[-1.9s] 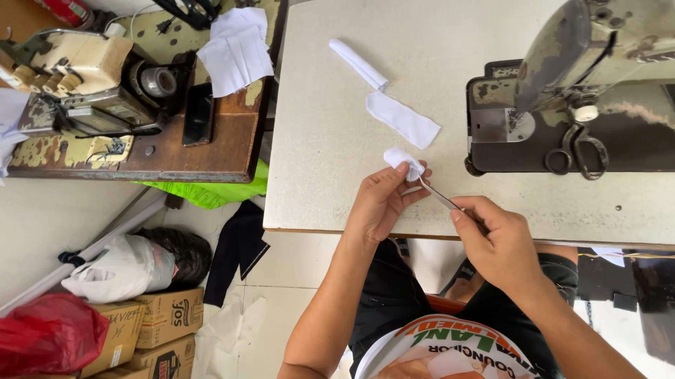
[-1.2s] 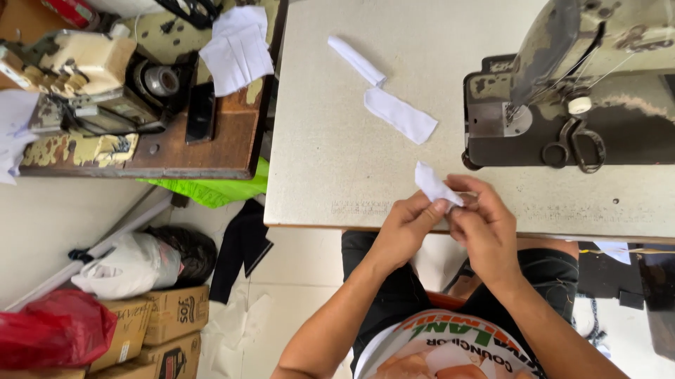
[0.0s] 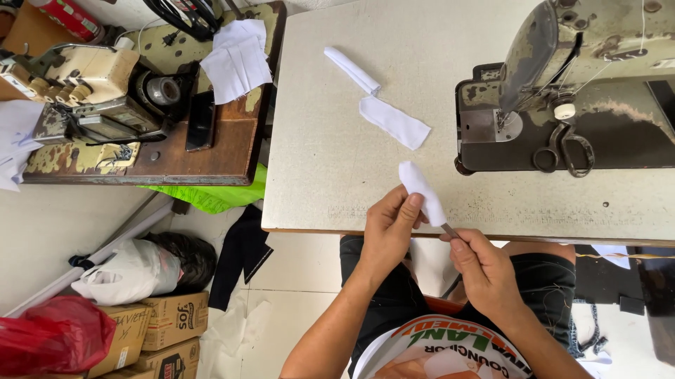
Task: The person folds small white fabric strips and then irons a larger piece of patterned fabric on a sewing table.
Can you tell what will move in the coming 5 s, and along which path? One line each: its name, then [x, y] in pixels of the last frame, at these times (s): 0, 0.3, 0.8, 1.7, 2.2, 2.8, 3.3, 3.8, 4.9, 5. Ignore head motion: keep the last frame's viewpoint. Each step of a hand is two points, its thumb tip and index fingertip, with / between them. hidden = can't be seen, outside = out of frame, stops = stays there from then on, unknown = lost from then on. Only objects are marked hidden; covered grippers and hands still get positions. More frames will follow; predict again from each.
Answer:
white fabric strip: [422, 194] [437, 211] [433, 199] [434, 209] [438, 211] [444, 212] [444, 221] stops
left hand: [417, 195]/[421, 216] [438, 214]/[439, 231] [431, 200]/[431, 211] [424, 196]/[435, 217] [445, 216]/[440, 238] [450, 219]/[456, 228] [438, 207]/[440, 217] [444, 220]/[450, 226] [453, 219]/[454, 235] [444, 217]/[448, 233]
right hand: [457, 245]/[442, 240] [456, 245]/[448, 257] [453, 238]/[437, 243] [465, 233]/[446, 239] [459, 229]/[439, 242] [465, 234]/[448, 241] [470, 244]/[454, 250] [455, 245]/[440, 238] [454, 245]/[443, 256] [461, 251]/[452, 265]

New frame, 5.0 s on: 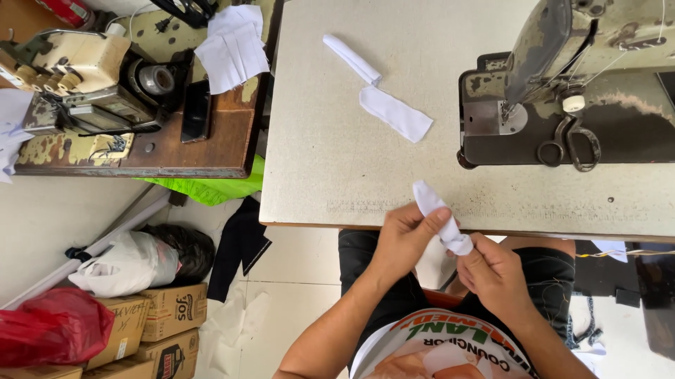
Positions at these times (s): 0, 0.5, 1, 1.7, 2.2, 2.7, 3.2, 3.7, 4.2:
white fabric strip: [442, 218] [441, 219] [445, 223] [447, 218] [443, 224] [449, 226] [445, 225] [444, 232] [443, 233]
left hand: [446, 213]/[450, 229] [431, 204]/[441, 203] [447, 213]/[449, 222] [443, 214]/[448, 225] [436, 211]/[443, 203] [456, 229]/[465, 234] [442, 222]/[435, 256] [444, 224]/[458, 234] [441, 216]/[453, 231]
right hand: [463, 247]/[453, 261] [463, 248]/[449, 256] [462, 251]/[449, 260] [463, 243]/[447, 250] [466, 253]/[462, 273] [465, 249]/[451, 257] [462, 249]/[446, 251] [462, 254]/[450, 266] [464, 255]/[452, 265]

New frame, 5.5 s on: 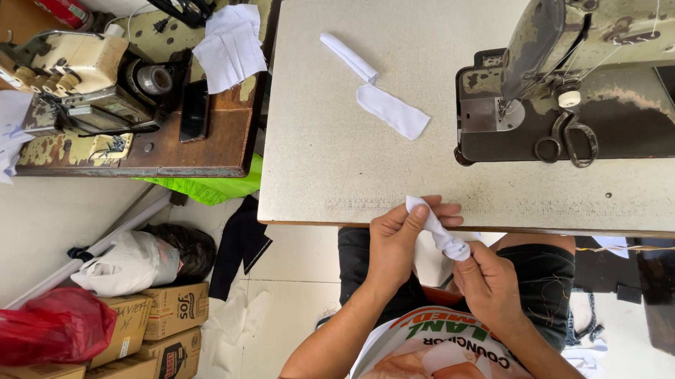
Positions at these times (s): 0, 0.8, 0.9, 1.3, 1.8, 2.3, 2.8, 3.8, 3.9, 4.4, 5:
left hand: [426, 207]/[442, 202] [420, 204]/[438, 201] [423, 205]/[440, 202] [451, 217]/[459, 220] [444, 210]/[460, 223] [446, 213]/[461, 224] [443, 216]/[457, 225] [451, 224]/[466, 228] [450, 225]/[466, 230] [434, 210]/[449, 212] [437, 223]/[454, 226]
right hand: [460, 253]/[453, 266] [469, 248]/[467, 272] [465, 257]/[470, 277] [449, 263]/[447, 268] [457, 261]/[449, 257] [450, 260]/[444, 266] [449, 259]/[445, 270] [456, 262]/[448, 268] [455, 260]/[445, 266] [456, 276]/[461, 285] [452, 271]/[451, 302]

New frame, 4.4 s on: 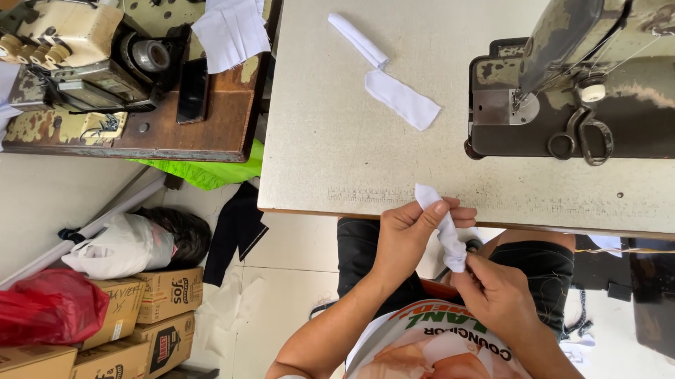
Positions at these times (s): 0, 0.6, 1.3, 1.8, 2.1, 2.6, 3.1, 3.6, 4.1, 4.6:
white fabric strip: [444, 227] [447, 232] [447, 232] [451, 233] [455, 233] [459, 235] [455, 234] [424, 188] [459, 185] [445, 176]
left hand: [445, 204]/[460, 206] [447, 218]/[464, 221] [442, 209]/[461, 207] [454, 215]/[467, 225] [457, 214]/[471, 227] [454, 210]/[472, 229] [457, 216]/[473, 227] [402, 159]/[422, 164] [469, 164]/[455, 201] [459, 169]/[466, 174]
right hand: [460, 271]/[464, 280] [459, 267]/[456, 297] [471, 265]/[457, 262] [471, 260]/[463, 259] [482, 260]/[471, 259] [489, 261]/[477, 259] [477, 258]/[469, 259] [593, 250]/[581, 264] [467, 191]/[458, 171] [445, 212]/[441, 183]

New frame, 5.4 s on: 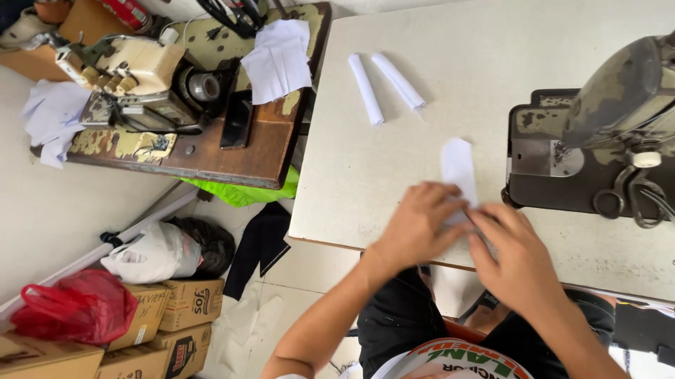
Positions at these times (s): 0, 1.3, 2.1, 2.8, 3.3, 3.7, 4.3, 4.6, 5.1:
white fabric strip: [459, 177] [575, 324] [564, 337] [562, 332] [539, 330] [551, 326] [552, 325] [569, 332] [547, 329]
left hand: [472, 225]/[466, 203] [587, 353]/[585, 353] [550, 340]/[544, 339] [538, 333]/[542, 334] [520, 315]/[526, 314] [533, 324]/[538, 323] [530, 315]/[535, 312] [551, 325]/[559, 322] [524, 310]/[532, 308]
right hand: [474, 235]/[469, 213] [585, 349]/[578, 347] [586, 362]/[580, 356] [565, 350]/[564, 340] [554, 348]/[547, 347] [560, 338]/[550, 331] [567, 342]/[562, 333] [578, 338]/[573, 325] [566, 346]/[552, 340]

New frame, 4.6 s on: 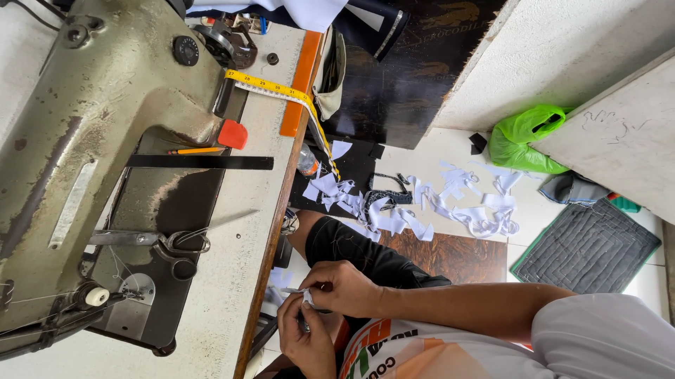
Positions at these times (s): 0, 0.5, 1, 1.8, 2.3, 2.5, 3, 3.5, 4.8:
white fabric strip: [306, 297] [311, 302] [313, 296] [314, 312] [303, 268] [263, 289] [235, 307] [241, 293] [267, 307]
long metal tweezers: [218, 223] [218, 223] [218, 223] [218, 223] [218, 223] [218, 223] [221, 221] [285, 288] hidden
left hand: [304, 305]/[303, 296] [303, 306]/[304, 296] [306, 301]/[306, 293] [304, 305]/[313, 302] [304, 270]/[308, 262] [265, 290]/[274, 282] [230, 309]/[237, 298] [233, 295]/[246, 283] [292, 309]/[292, 297]
right hand: [312, 290]/[302, 291] [318, 301]/[316, 305] [316, 287]/[308, 288] [325, 306]/[318, 316] [314, 272]/[328, 283] [296, 219]/[291, 220] [238, 218]/[237, 215] [310, 291]/[300, 289] [300, 298]/[269, 283]

